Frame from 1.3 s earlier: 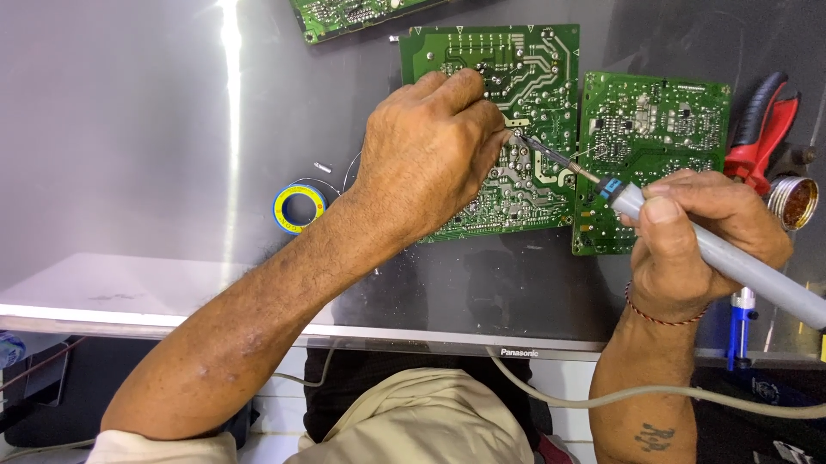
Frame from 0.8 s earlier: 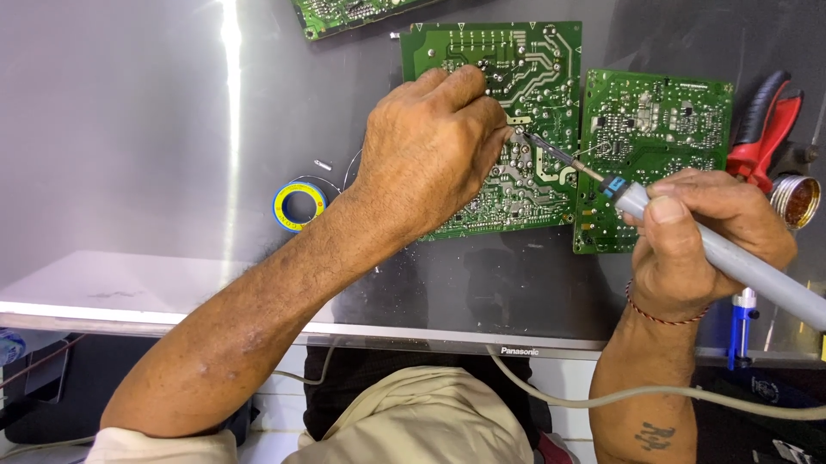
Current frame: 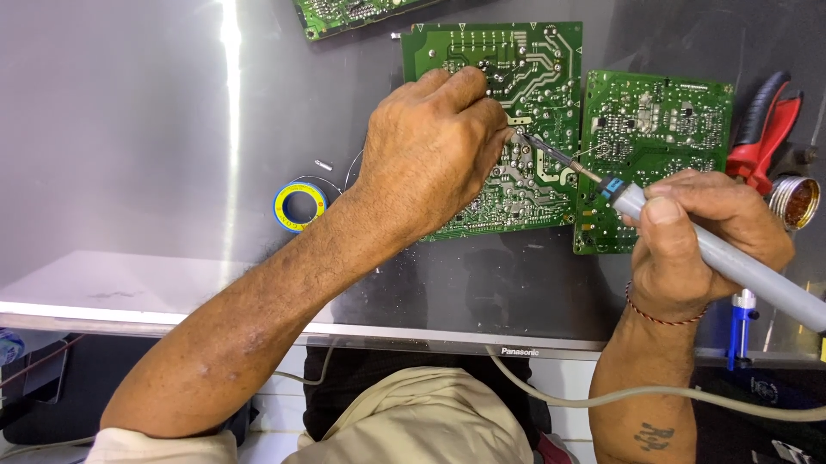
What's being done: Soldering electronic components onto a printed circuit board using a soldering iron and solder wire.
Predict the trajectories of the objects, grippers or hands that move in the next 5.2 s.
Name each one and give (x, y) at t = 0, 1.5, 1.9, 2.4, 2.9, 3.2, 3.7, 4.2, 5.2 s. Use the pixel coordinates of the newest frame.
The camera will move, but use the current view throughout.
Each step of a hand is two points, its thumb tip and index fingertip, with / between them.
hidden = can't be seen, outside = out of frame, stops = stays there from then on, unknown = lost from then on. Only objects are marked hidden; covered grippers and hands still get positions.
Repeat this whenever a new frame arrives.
grey soldering iron: (685, 235) (686, 232) (686, 232) (685, 231) (685, 234) (686, 231) (679, 229) (745, 218) (697, 163)
right hand: (659, 197)/(666, 192) (659, 195)/(665, 193) (661, 195)/(666, 193) (657, 193)/(664, 189) (659, 195)/(665, 193) (659, 195)/(664, 188) (655, 193)/(661, 188) (772, 219)/(768, 230) (707, 143)/(704, 148)

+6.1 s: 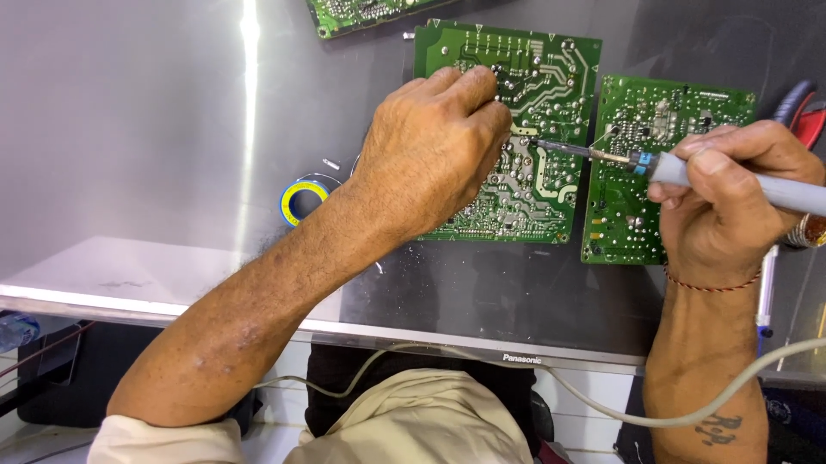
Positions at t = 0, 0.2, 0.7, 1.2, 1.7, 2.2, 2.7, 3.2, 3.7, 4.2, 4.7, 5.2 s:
grey soldering iron: (700, 175) (696, 174) (700, 176) (701, 181) (699, 176) (701, 179) (693, 179) (687, 194) (688, 177) (695, 180) (702, 178) (702, 182)
thin solder wire: (354, 162) (353, 162) (350, 148) (436, 83) (424, 78) (425, 82) (420, 84) (425, 83) (423, 83) (453, 76) (497, 119) (506, 134)
left hand: (504, 122)/(478, 140) (498, 120)/(476, 139) (493, 104)/(486, 113) (471, 88)/(422, 87) (441, 76)/(398, 106) (443, 81)/(401, 115) (443, 80)/(393, 123) (444, 84)/(393, 118) (442, 81)/(392, 112) (434, 56)/(421, 79) (479, 113)/(499, 109) (473, 126)/(497, 127)
right hand: (704, 149)/(698, 155) (699, 151)/(693, 152) (703, 152)/(700, 155) (697, 158)/(691, 155) (701, 154)/(696, 152) (704, 157)/(704, 160) (697, 157)/(697, 162) (687, 176)/(694, 172) (692, 158)/(692, 160) (692, 161)/(689, 156) stops

